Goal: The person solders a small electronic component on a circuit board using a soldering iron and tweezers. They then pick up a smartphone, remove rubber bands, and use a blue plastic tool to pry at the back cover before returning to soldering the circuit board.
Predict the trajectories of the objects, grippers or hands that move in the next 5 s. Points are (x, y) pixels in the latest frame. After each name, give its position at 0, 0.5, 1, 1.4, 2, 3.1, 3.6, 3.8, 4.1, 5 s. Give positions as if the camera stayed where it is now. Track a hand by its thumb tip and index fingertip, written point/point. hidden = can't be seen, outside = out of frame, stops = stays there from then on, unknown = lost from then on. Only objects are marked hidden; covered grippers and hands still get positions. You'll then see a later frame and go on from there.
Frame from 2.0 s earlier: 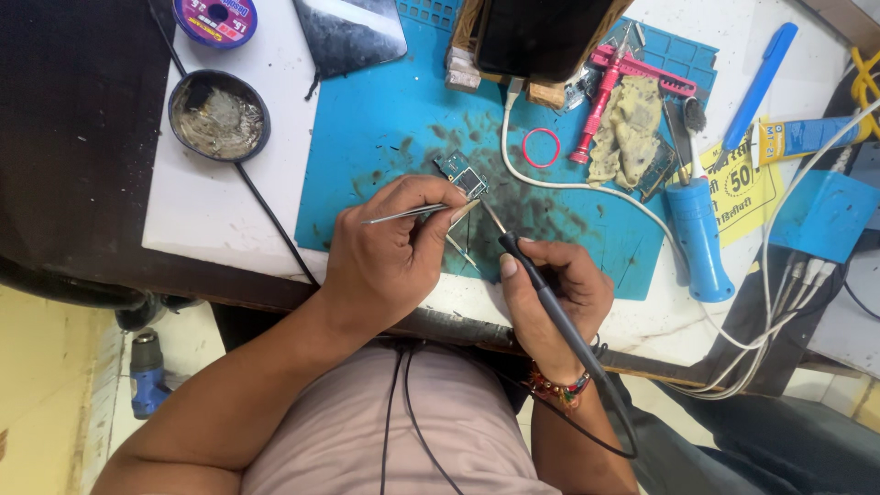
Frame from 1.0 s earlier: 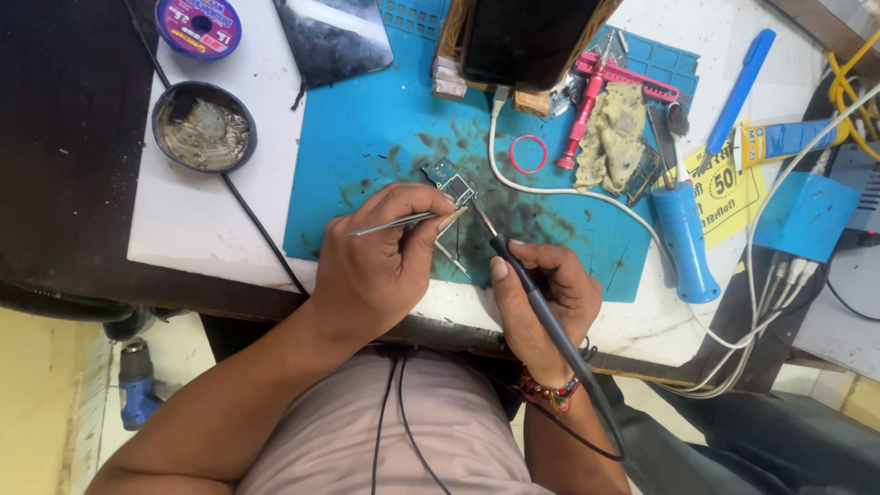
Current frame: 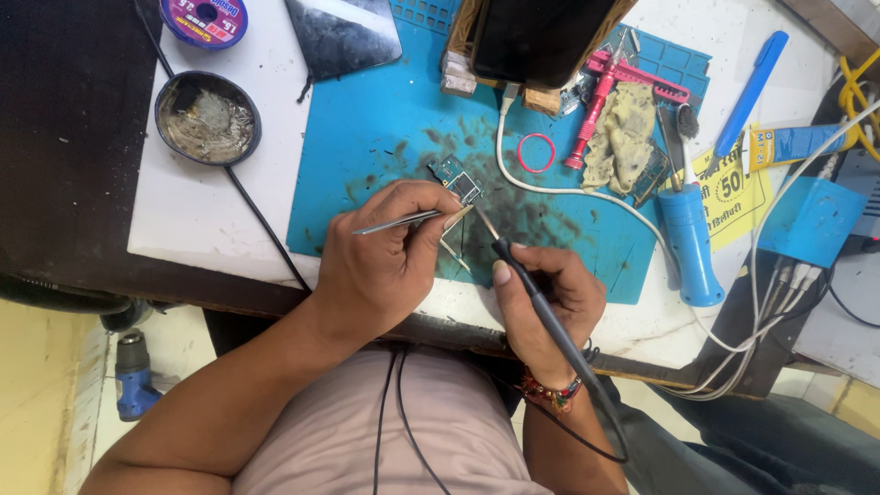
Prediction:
black soldering iron: (539, 300) (538, 300) (539, 300) (560, 295) (593, 318) hidden hidden hidden hidden hidden
metal tweezers: (406, 220) (405, 222) (405, 221) (400, 204) (364, 173) (281, 297) (339, 350) (368, 315) (379, 255) (416, 54)
green smartphone: hidden hidden hidden hidden outside outside hidden hidden hidden (637, 243)
yellow rubber band: hidden hidden hidden hidden outside hidden hidden hidden hidden (535, 201)
left hand: (448, 211)/(446, 203) (447, 212)/(445, 204) (447, 215)/(446, 204) (459, 211)/(460, 199) (461, 201)/(445, 190) (354, 331)/(363, 302) (380, 362)/(373, 353) (394, 341)/(384, 326) (385, 293)/(382, 246) (382, 155)/(385, 106)
right hand: (503, 266)/(517, 253) (504, 266)/(516, 252) (507, 265)/(521, 252) (527, 255)/(542, 244) (567, 281)/(580, 280) unknown

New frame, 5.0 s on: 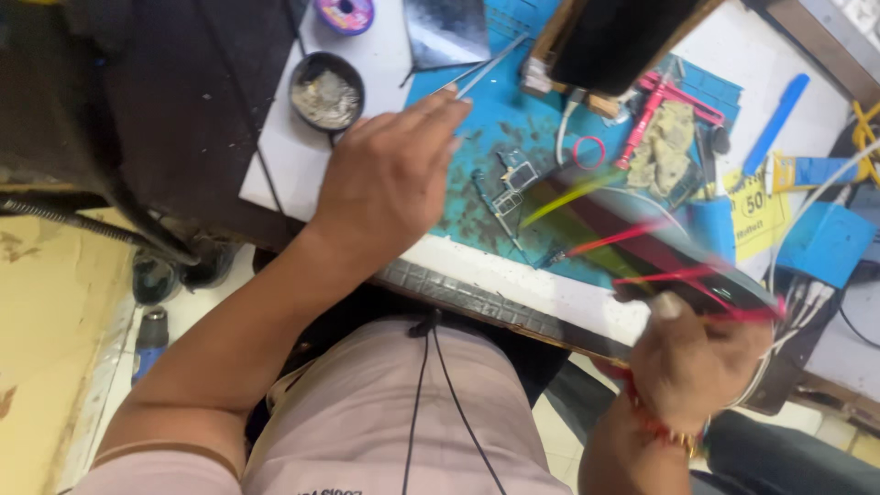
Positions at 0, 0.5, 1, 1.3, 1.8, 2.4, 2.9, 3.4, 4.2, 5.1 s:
metal tweezers: (484, 69) (447, 99) stops
green smartphone: (646, 254) (493, 228) (486, 240) (487, 244) (502, 292) (508, 292) (509, 270) (547, 156) (513, 144) (505, 148)
yellow rubber band: (571, 198) (520, 223) (517, 210) (520, 212) (542, 258) (547, 256) (545, 253) hidden hidden hidden
pink rubber band: hidden (530, 154) (520, 151) (523, 156) (555, 199) (556, 193) (559, 187) (582, 89) (467, 86) (464, 75)
left hand: (455, 143)/(463, 103) (481, 232)/(494, 191) (484, 226)/(491, 187) (487, 229)/(493, 190) (506, 266)/(518, 237) (514, 259)/(526, 233) (521, 261)/(531, 233) (557, 181)/(545, 157) (518, 115)/(562, 83) (472, 89)/(541, 78)
right hand: (665, 291)/(707, 254) (574, 186)/(543, 195) (585, 167)/(544, 177) (589, 174)/(551, 185) (622, 155)/(590, 203) (621, 150)/(592, 198) (630, 147)/(588, 189) (643, 177)/(616, 156) (622, 206)/(611, 196) (593, 230)/(583, 246)

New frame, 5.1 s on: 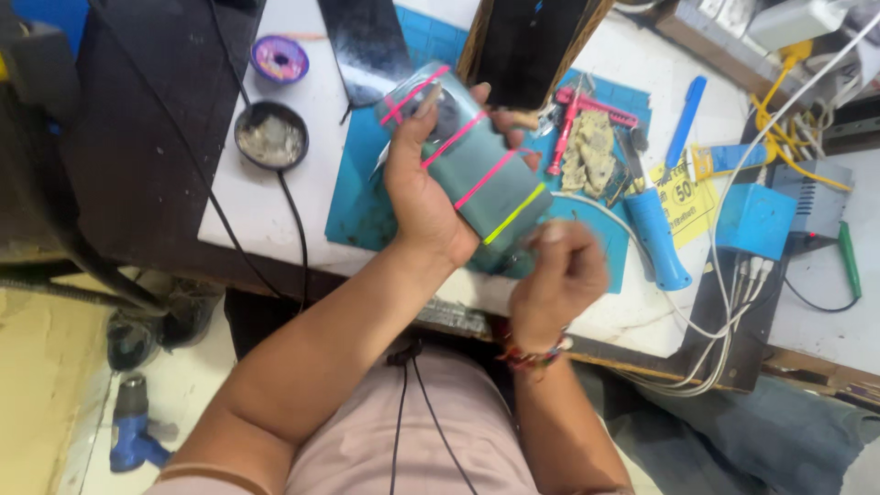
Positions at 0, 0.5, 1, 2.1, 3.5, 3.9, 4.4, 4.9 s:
green smartphone: (465, 155) (502, 261) (486, 287) (409, 294) (413, 283) (415, 289) stops
blue utility knife: (685, 124) (685, 124) (685, 124) (684, 117) (574, 291) (581, 297) (569, 260) (581, 266)
pink rubber band: (415, 94) (521, 186) (555, 226) (546, 166) stops
left hand: (423, 105)/(483, 90) (484, 155)/(564, 215) (484, 188)/(546, 265) (355, 223)/(460, 259) (363, 216)/(466, 260) (374, 226)/(465, 264) (383, 216)/(481, 267) (385, 218)/(474, 271)
right hand: (553, 216)/(547, 232) (532, 156)/(519, 157) (534, 157)/(541, 180) (662, 160)/(677, 158) (505, 258)/(514, 239) (496, 248)/(503, 240) (527, 253)/(519, 239) (538, 264)/(532, 253)

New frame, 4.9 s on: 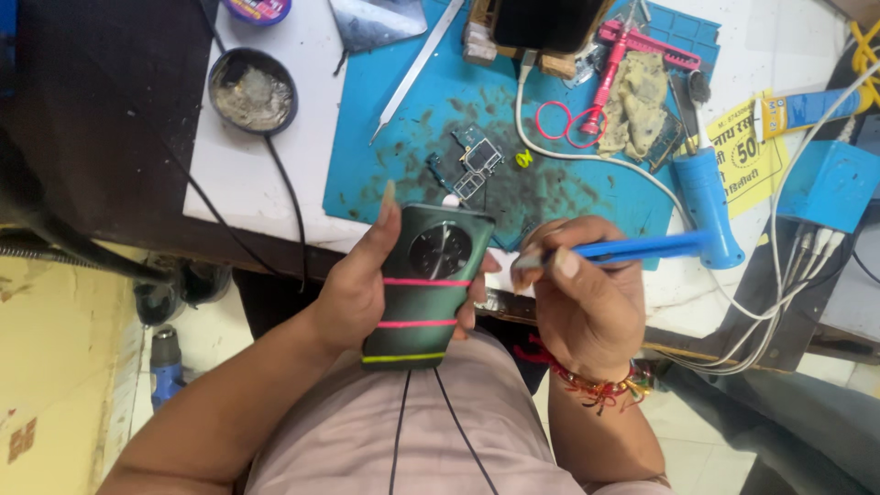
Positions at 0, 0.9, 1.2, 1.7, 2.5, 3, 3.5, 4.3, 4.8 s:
green smartphone: (426, 285) (430, 293) (430, 292) (429, 294) (430, 294) (433, 300) stops
blue utility knife: (619, 250) (621, 274) (621, 276) (620, 281) (622, 280) (622, 285) (622, 291) (619, 267) (649, 313)
left hand: (384, 199)/(490, 261) (376, 208)/(490, 256) (377, 206)/(489, 254) (376, 205)/(490, 253) (374, 206)/(489, 247) (374, 212)/(493, 261) (372, 212)/(495, 263) (381, 224)/(492, 280) (404, 245)/(488, 291)
right hand: (568, 258)/(561, 243) (541, 251)/(551, 229) (543, 251)/(554, 231) (541, 254)/(554, 234) (544, 254)/(554, 234) (544, 256)/(551, 237) (544, 260)/(553, 239) (544, 273)/(536, 254) (500, 301)/(517, 289)

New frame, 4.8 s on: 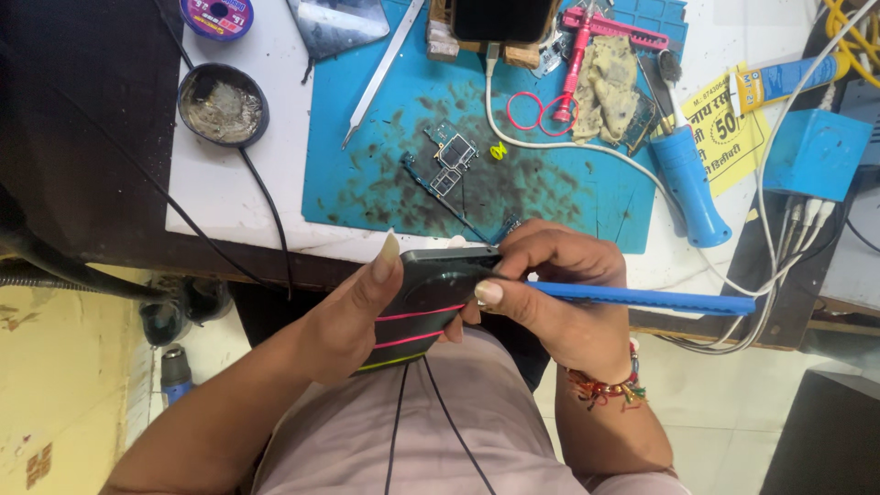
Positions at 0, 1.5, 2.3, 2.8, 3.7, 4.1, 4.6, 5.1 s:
metal tweezers: (384, 69) (384, 69) (384, 69) (384, 69) (386, 31) (491, 30) (525, 297) (464, 304)
green smartphone: (424, 300) (510, 363) (504, 327) (481, 295) (335, 229) (326, 227) (343, 209) (345, 214)
blue utility knife: (626, 297) (714, 331) (655, 313) (585, 177) (592, 150) stops
left hand: (379, 245)/(475, 287) (547, 432)/(578, 249) (568, 431)/(577, 224) (520, 372)/(505, 198) (410, 280)/(313, 155) (408, 283)/(315, 148) (423, 233)/(305, 126) (412, 220)/(303, 135)
right hand: (486, 296)/(503, 282) (590, 354)/(560, 364) (575, 318)/(539, 322) (565, 214)/(580, 241) (408, 103)/(380, 65) (506, 12)/outside (473, 290)/(506, 249) (409, 277)/(446, 264)

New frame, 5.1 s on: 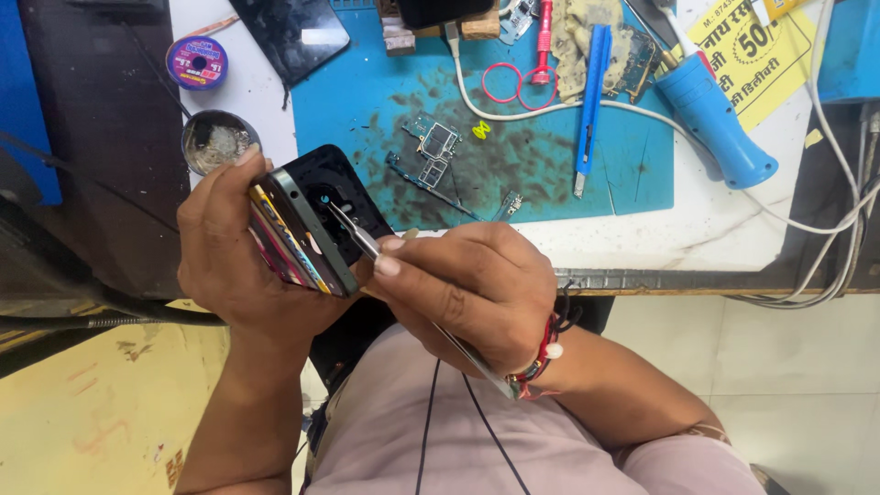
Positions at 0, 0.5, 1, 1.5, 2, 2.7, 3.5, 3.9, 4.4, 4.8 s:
metal tweezers: (419, 296) (416, 291) (423, 289) (429, 291) (440, 291) (613, 185) (685, 215) (645, 213) (593, 79) (593, 79)
green smartphone: (309, 226) (312, 225) (312, 224) (316, 225) (321, 224) (335, 229) (391, 272) (390, 285) (426, 306) (418, 319)
left hand: (382, 219)/(252, 163) (380, 221)/(255, 162) (385, 239)/(254, 163) (388, 224)/(261, 162) (402, 235)/(263, 163) (423, 253)/(286, 158) (281, 216)/(446, 213) (293, 222)/(451, 218) (352, 239)/(486, 261) (370, 262)/(494, 285)
right hand: (378, 276)/(382, 260) (380, 269)/(375, 254) (371, 269)/(380, 254) (385, 267)/(385, 253) (385, 272)/(390, 257) (638, 181)/(613, 182) (654, 180)/(673, 176) (636, 173)/(655, 158) (504, 220)/(482, 206) (483, 243)/(476, 248)

